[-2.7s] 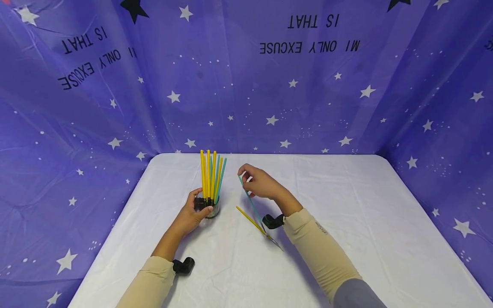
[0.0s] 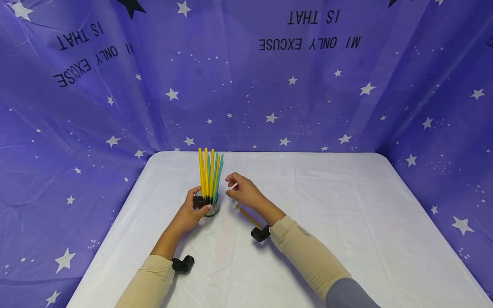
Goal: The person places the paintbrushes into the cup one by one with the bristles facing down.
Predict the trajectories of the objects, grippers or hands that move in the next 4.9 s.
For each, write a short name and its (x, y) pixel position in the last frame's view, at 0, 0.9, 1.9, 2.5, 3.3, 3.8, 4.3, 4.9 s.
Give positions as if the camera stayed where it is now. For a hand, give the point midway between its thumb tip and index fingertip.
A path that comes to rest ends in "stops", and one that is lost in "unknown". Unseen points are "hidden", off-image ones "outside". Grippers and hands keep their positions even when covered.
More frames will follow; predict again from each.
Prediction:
yellow paintbrush: (255, 222) (255, 222) (257, 224) (257, 224) (257, 220) (254, 212) (247, 202) (237, 186)
right hand: (226, 187) (237, 206) (240, 209) (240, 211) (241, 196) (241, 185) (241, 174) (237, 159)

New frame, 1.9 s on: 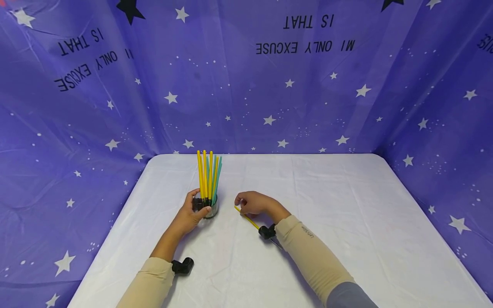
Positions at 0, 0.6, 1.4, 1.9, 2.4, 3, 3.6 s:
yellow paintbrush: (255, 225) (255, 225) (255, 221) (251, 212) (245, 203) (235, 186) (225, 172)
right hand: (238, 211) (239, 212) (240, 198) (240, 187) (240, 176) (235, 161) (234, 148)

